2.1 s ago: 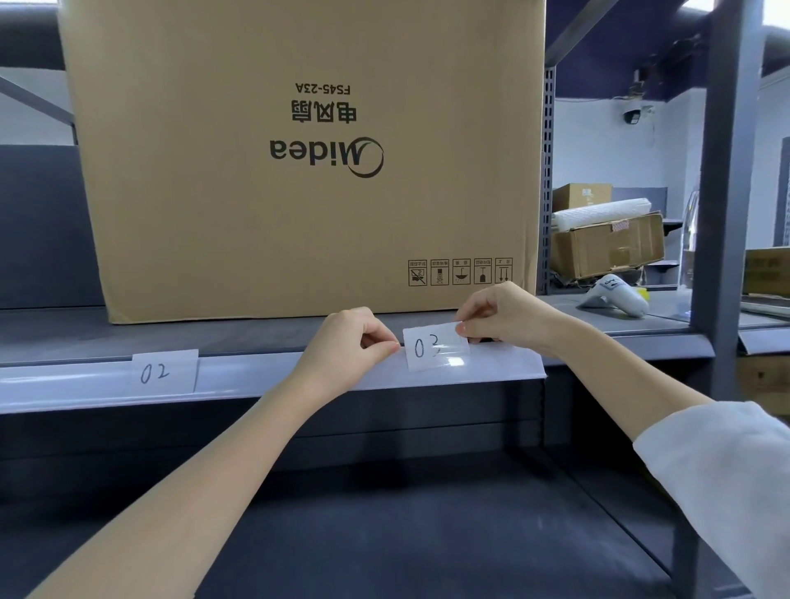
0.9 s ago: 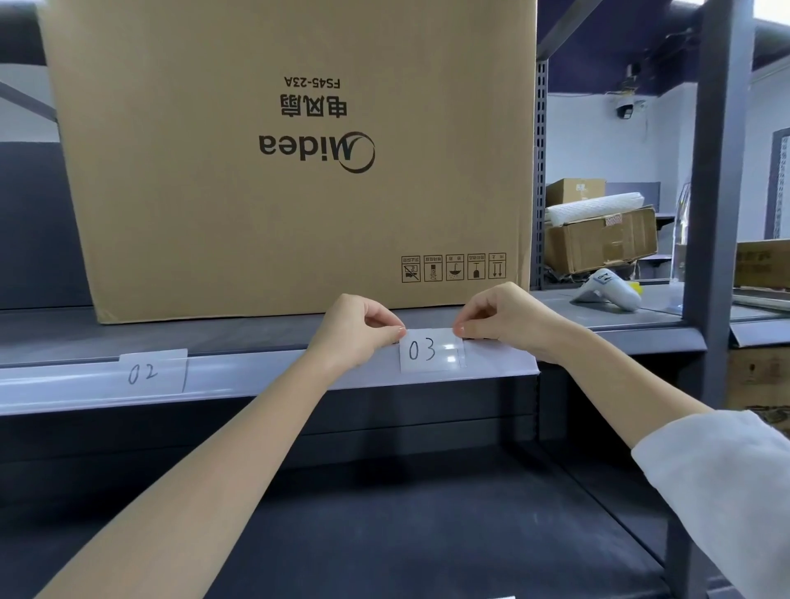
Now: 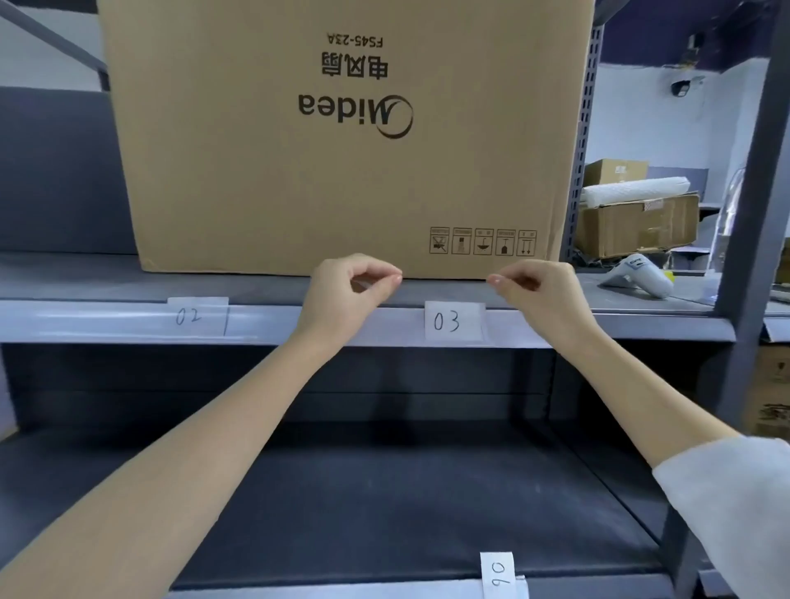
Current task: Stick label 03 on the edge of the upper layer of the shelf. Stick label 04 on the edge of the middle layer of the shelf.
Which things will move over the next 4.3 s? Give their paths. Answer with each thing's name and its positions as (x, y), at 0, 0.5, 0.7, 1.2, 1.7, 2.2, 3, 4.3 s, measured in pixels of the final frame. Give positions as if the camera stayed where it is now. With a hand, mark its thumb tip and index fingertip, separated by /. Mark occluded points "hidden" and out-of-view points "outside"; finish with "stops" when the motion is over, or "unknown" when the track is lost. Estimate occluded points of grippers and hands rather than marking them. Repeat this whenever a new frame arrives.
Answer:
left hand: (396, 277)/(403, 279) (75, 546)/(95, 521) outside outside outside outside outside outside
right hand: (489, 277)/(484, 282) (343, 497)/(331, 511) outside outside (18, 573)/outside outside outside outside

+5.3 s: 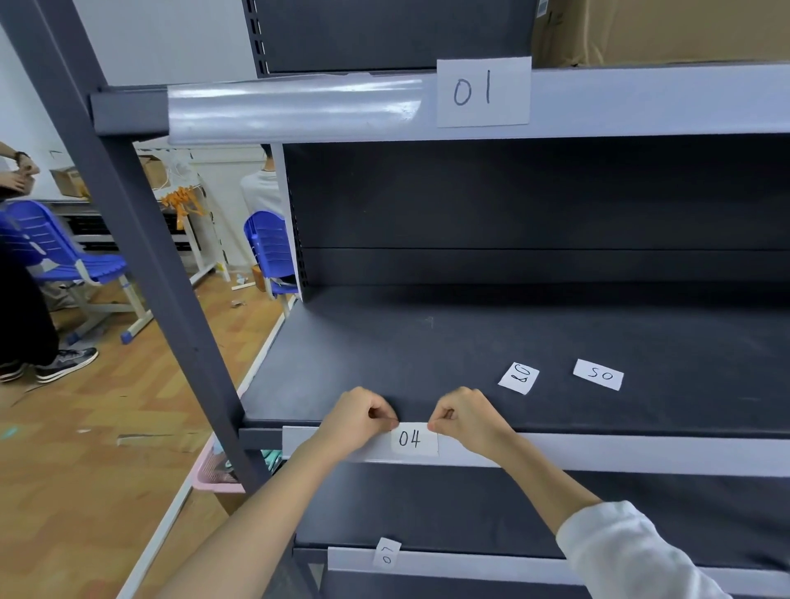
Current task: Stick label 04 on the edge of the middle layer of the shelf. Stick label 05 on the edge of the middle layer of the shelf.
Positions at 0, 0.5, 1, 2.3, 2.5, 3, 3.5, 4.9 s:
white paper label 05: (599, 374) (599, 374) (599, 374) (597, 375) (599, 375) (598, 362) (600, 386) (648, 423)
left hand: (393, 418)/(394, 424) (391, 420)/(393, 424) (413, 410)/(414, 411) (588, 377)/(586, 372) (589, 376)/(585, 371) (590, 366)/(600, 378) (591, 373)/(594, 385) (625, 404)/(629, 406)
right hand: (434, 421)/(433, 426) (433, 422)/(434, 427) (462, 413)/(460, 408) (608, 381)/(624, 388) (602, 385)/(640, 382) (603, 369)/(623, 376) (617, 368)/(606, 348) (669, 408)/(662, 415)

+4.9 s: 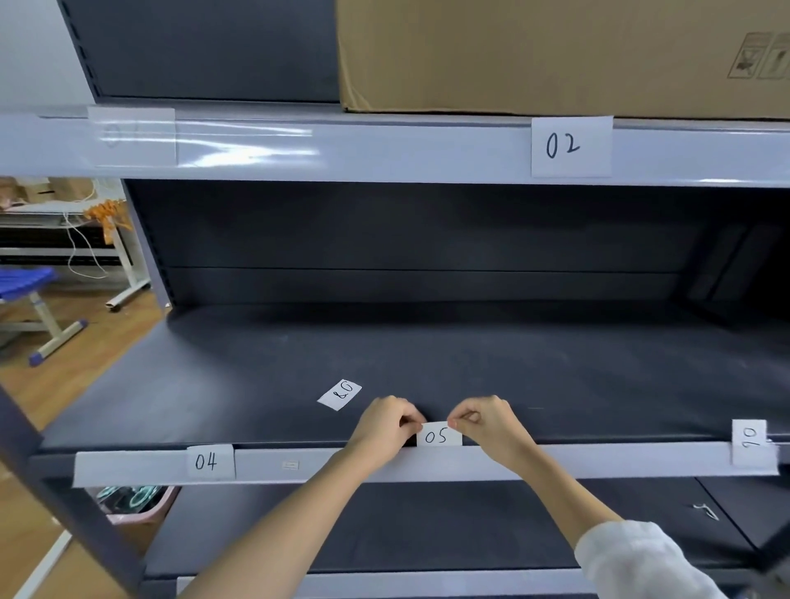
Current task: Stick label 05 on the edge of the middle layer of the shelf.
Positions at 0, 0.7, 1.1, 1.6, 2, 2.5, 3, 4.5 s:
white paper label 05: (439, 435) (459, 430) (454, 430) (452, 439) (449, 454) (449, 459) stops
left hand: (416, 418)/(423, 419) (413, 462)/(415, 461) (408, 480)/(412, 480) (403, 448)/(413, 455) (406, 449)/(415, 455) (416, 435)/(430, 436) (418, 437)/(428, 442) (612, 428)/(618, 433)
right hand: (451, 419)/(447, 427) (473, 414)/(468, 422) (469, 415)/(464, 423) (463, 423)/(459, 430) (460, 437)/(455, 446) (465, 440)/(463, 450) (465, 445)/(462, 458) (670, 440)/(657, 438)

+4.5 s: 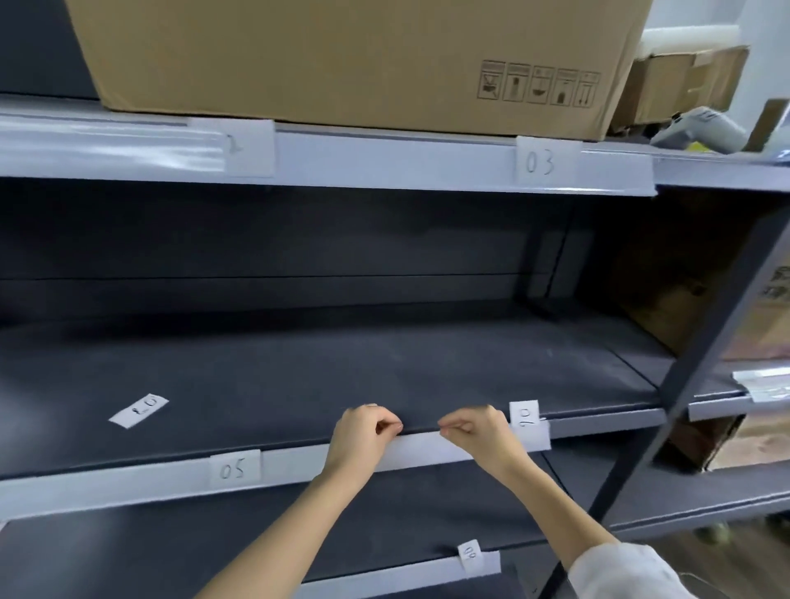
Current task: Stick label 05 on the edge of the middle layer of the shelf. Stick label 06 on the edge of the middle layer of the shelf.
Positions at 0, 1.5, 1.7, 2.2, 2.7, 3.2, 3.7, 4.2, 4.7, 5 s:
white paper label 06: (525, 420) (518, 417) (514, 420) (507, 429) (501, 434) stops
left hand: (394, 420)/(403, 423) (513, 389)/(516, 396) (508, 391)/(511, 396) (492, 409)/(494, 413) (483, 415)/(481, 417) (476, 418)/(476, 423) (476, 420)/(476, 426) (441, 405)/(439, 409) (219, 507)/(221, 500) (98, 529)/(106, 511)
right hand: (448, 426)/(442, 425) (537, 408)/(528, 411) (533, 409)/(522, 413) (520, 412)/(513, 419) (526, 413)/(520, 420) (524, 412)/(517, 421) (525, 412)/(518, 423) (516, 416)/(512, 419) (356, 465)/(354, 456) (259, 484)/(261, 471)

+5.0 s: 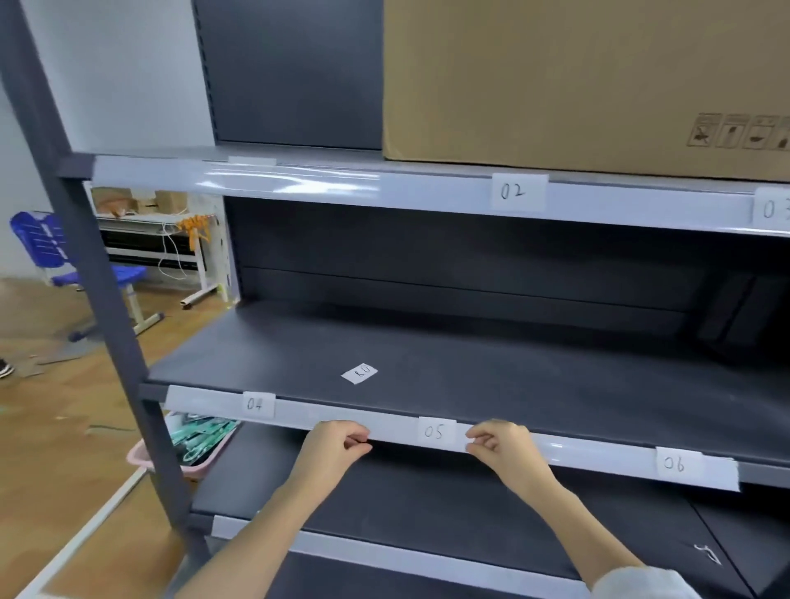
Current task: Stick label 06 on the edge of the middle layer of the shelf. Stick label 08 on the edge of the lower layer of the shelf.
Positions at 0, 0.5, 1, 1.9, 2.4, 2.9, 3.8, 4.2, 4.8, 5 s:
white paper label 08: (359, 373) (359, 373) (363, 372) (359, 367) (382, 392) (431, 526) (425, 562) (420, 579) (442, 517) (438, 531)
left hand: (369, 442)/(369, 433) (346, 390)/(344, 379) (358, 376)/(350, 363) (347, 376)/(350, 355) (364, 400)/(367, 394) (420, 553)/(426, 549) (394, 544)/(401, 560) (398, 548)/(398, 564) (425, 501)/(426, 508) (423, 517)/(424, 524)
right hand: (470, 442)/(468, 434) (415, 396)/(414, 393) (377, 362)/(377, 366) (374, 362)/(371, 361) (399, 391)/(392, 390) (463, 540)/(445, 550) (472, 569)/(468, 556) (447, 563)/(436, 574) (464, 507)/(459, 510) (457, 521)/(452, 526)

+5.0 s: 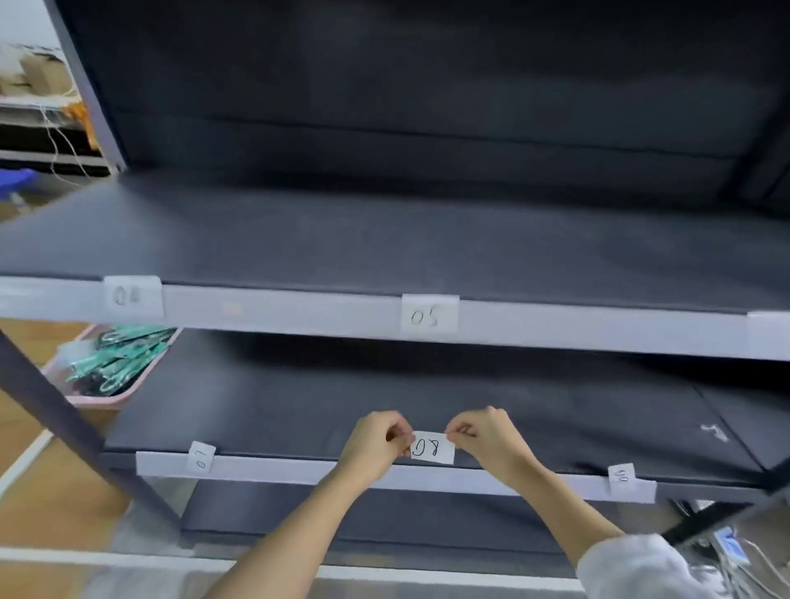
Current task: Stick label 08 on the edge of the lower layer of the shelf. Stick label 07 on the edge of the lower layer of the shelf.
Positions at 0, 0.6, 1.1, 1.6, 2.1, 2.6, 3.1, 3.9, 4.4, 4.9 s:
white paper label 08: (432, 447) (412, 453) (422, 456) (422, 460) (421, 466) (422, 472) (422, 475) (423, 475) hidden hidden
left hand: (411, 432)/(414, 441) (397, 443)/(398, 452) (404, 469)/(408, 465) (401, 463)/(403, 464) (400, 464)/(402, 464) (405, 460)/(409, 454) (405, 457)/(409, 460) (378, 446)/(383, 446) (258, 454)/(263, 453) (185, 451)/(193, 447)
right hand: (457, 432)/(450, 439) (424, 439)/(421, 442) (436, 442)/(431, 451) (436, 447)/(431, 452) (440, 454)/(434, 458) (437, 461)/(433, 465) (435, 460)/(432, 465) (425, 453)/(424, 459) (316, 450)/(314, 454) (200, 438)/(200, 439)

